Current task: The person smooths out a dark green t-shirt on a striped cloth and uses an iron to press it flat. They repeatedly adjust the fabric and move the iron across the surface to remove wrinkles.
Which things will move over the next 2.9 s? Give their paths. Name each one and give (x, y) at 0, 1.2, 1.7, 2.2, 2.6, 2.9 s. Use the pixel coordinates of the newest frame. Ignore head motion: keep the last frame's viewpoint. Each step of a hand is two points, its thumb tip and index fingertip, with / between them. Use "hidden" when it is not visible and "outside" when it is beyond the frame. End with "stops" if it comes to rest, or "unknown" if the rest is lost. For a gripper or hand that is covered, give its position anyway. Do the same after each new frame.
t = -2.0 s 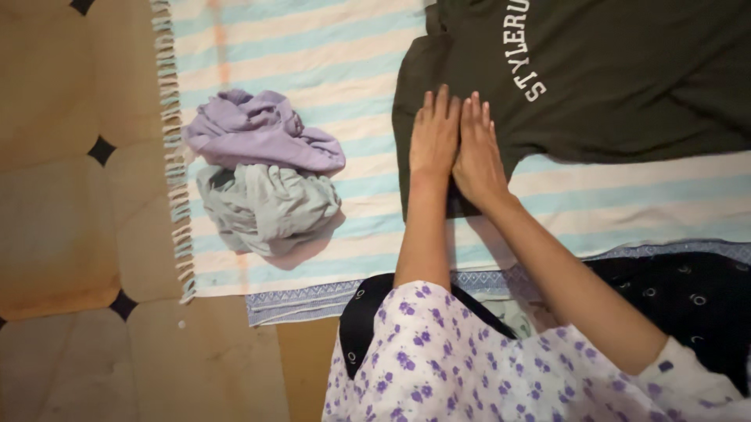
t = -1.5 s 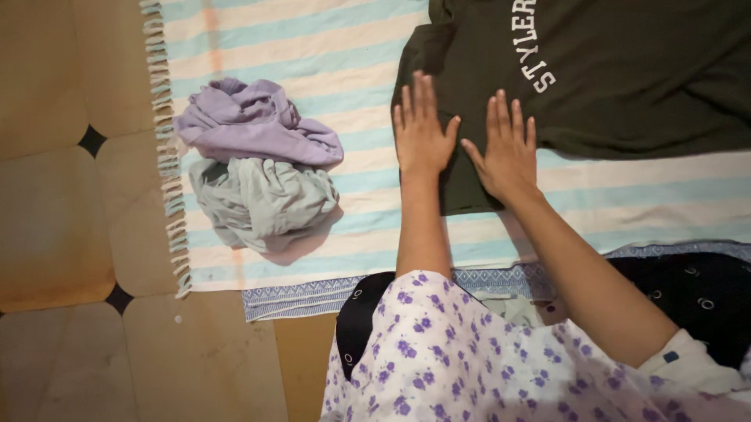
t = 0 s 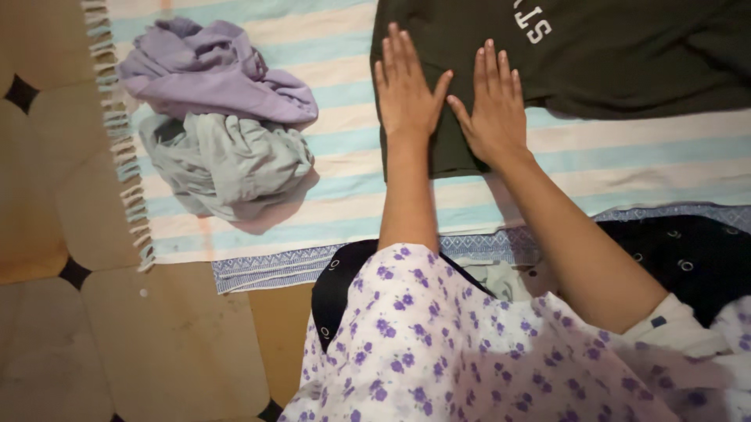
left hand: (448, 73)/(401, 36) (440, 63)/(387, 32) (440, 68)/(397, 31) (453, 84)/(429, 40) (459, 74)/(411, 37) (458, 75)/(419, 36)
right hand: (450, 101)/(484, 50) (453, 107)/(494, 52) (458, 101)/(489, 56) (446, 88)/(463, 45) (520, 83)/(548, 34) (598, 70)/(638, 28)

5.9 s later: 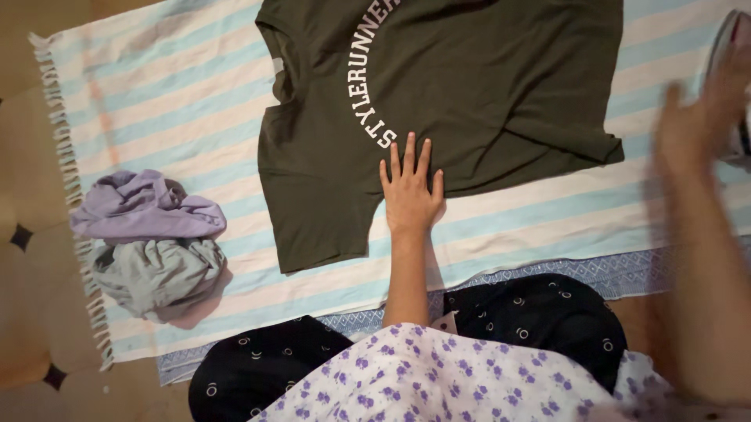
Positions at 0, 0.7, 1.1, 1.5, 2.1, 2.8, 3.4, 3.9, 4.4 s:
white and chrome clothes iron: (735, 88) (735, 88) (735, 88) outside outside outside (720, 73) stops
left hand: (439, 172)/(427, 139) (437, 171)/(424, 136) (431, 170)/(418, 136) (428, 171)/(414, 137) (430, 173)/(416, 140) (423, 171)/(411, 137) (427, 168)/(414, 135) stops
right hand: (675, 89)/(735, 50) (552, 141)/(574, 100) (703, 95)/outside outside outside outside (581, 124)/(607, 102) (562, 162)/(595, 120) (609, 138)/(599, 146)

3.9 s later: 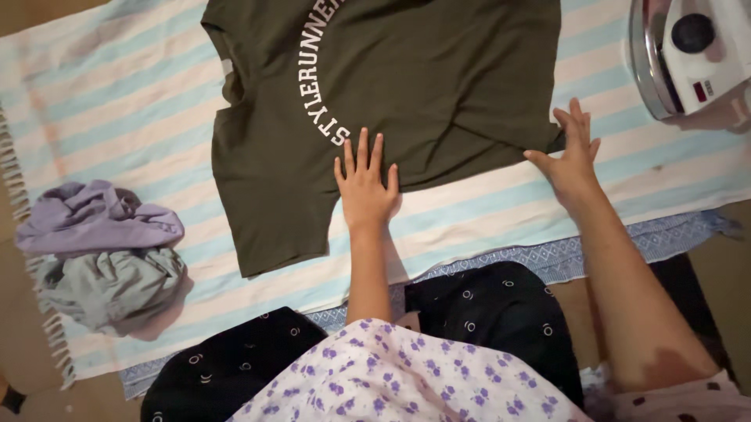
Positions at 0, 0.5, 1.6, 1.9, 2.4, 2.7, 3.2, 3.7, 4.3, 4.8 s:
dark green t-shirt with white lettering: (390, 73) (388, 77) (388, 94) (394, 94) (391, 97) (389, 106) (386, 104) (386, 104) (367, 116) (356, 121)
left hand: (393, 167)/(379, 133) (395, 170)/(380, 137) (352, 210)/(351, 185) (344, 203)/(349, 194) (348, 198)/(348, 198) (367, 168)/(363, 181) (374, 142)/(379, 120) (293, 152)/(289, 139) (242, 169)/(232, 169) (232, 156)/(236, 162)
right hand: (524, 156)/(553, 112) (568, 130)/(559, 138) (567, 159)/(584, 151) (569, 163)/(590, 162) (576, 165)/(588, 166) (558, 140)/(582, 128) (417, 150)/(419, 116) (492, 140)/(515, 107) (326, 246)/(309, 239) (307, 269)/(304, 257)

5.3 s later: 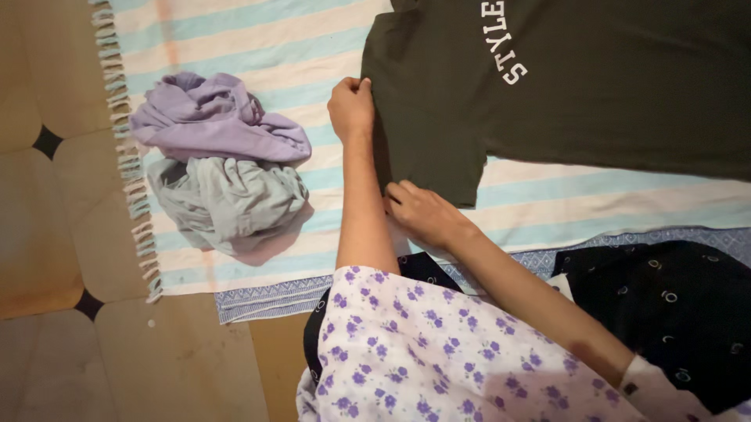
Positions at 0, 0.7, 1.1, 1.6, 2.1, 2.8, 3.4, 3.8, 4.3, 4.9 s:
dark green t-shirt with white lettering: (575, 47) (583, 39) (583, 39) (579, 39) (568, 32) (572, 23) stops
left hand: (365, 78)/(363, 87) (411, 77)/(417, 51) (432, 80)/(417, 50) (369, 20)/(362, 22) (355, 21)/(341, 21) (399, 12)/outside (416, 39)/(404, 11) (430, 70)/(408, 36) (477, 69)/(475, 28) (393, 115)/(385, 107)
right hand: (398, 216)/(389, 205) (453, 108)/(451, 95) (433, 144)/(454, 101) (436, 85)/(445, 74) (432, 81)/(441, 39) (435, 85)/(442, 43) (506, 60)/(521, 22) (580, 69)/(623, 37) (510, 66)/(534, 26) (522, 85)/(548, 45)

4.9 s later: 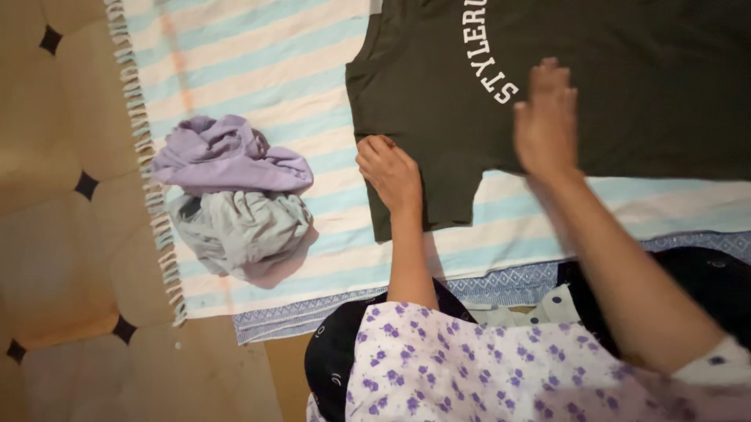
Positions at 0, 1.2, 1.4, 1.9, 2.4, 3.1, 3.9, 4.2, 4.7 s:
dark green t-shirt with white lettering: (566, 49) (582, 53) (584, 49) (571, 39) (571, 39) (561, 33) (559, 47) (563, 52) (557, 65)
left hand: (392, 147)/(384, 139) (368, 101)/(362, 102) (367, 96)/(348, 94) (467, 76)/(461, 45) (406, 84)/(380, 58) (368, 92)/(348, 77) (371, 114)/(328, 55) (341, 114)/(316, 88) (367, 110)/(371, 81)
right hand: (519, 108)/(541, 67) (386, 233)/(370, 203) (390, 232)/(371, 210) (498, 79)/(494, 61) (549, 86)/(587, 44) (559, 90)/(598, 50) (555, 96)/(591, 58) (542, 97)/(566, 64) (385, 199)/(367, 167)

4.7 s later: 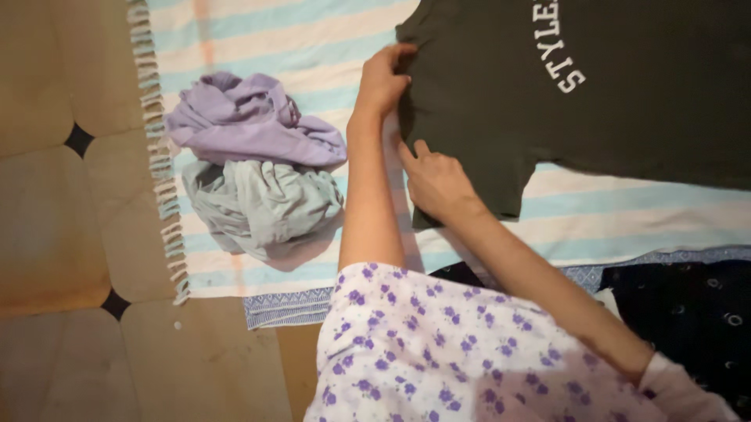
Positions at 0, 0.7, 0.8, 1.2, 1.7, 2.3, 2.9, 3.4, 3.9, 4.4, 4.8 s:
left hand: (403, 81)/(412, 50) (406, 71)/(413, 28) (406, 67)/(407, 29) (467, 53)/(453, 22) (469, 79)/(452, 40) (455, 76)/(434, 41) (511, 75)/(502, 30) (454, 50)/(425, 6) (519, 51)/(508, 4) (453, 53)/(416, 16) (565, 82)/(555, 33)
right hand: (416, 175)/(401, 140) (412, 188)/(400, 154) (408, 189)/(400, 162) (458, 153)/(472, 108) (463, 213)/(457, 187) (490, 219)/(488, 213) (431, 219)/(414, 190) (425, 245)/(418, 224) (518, 87)/(534, 39) (584, 90)/(631, 52) (583, 89)/(632, 51)

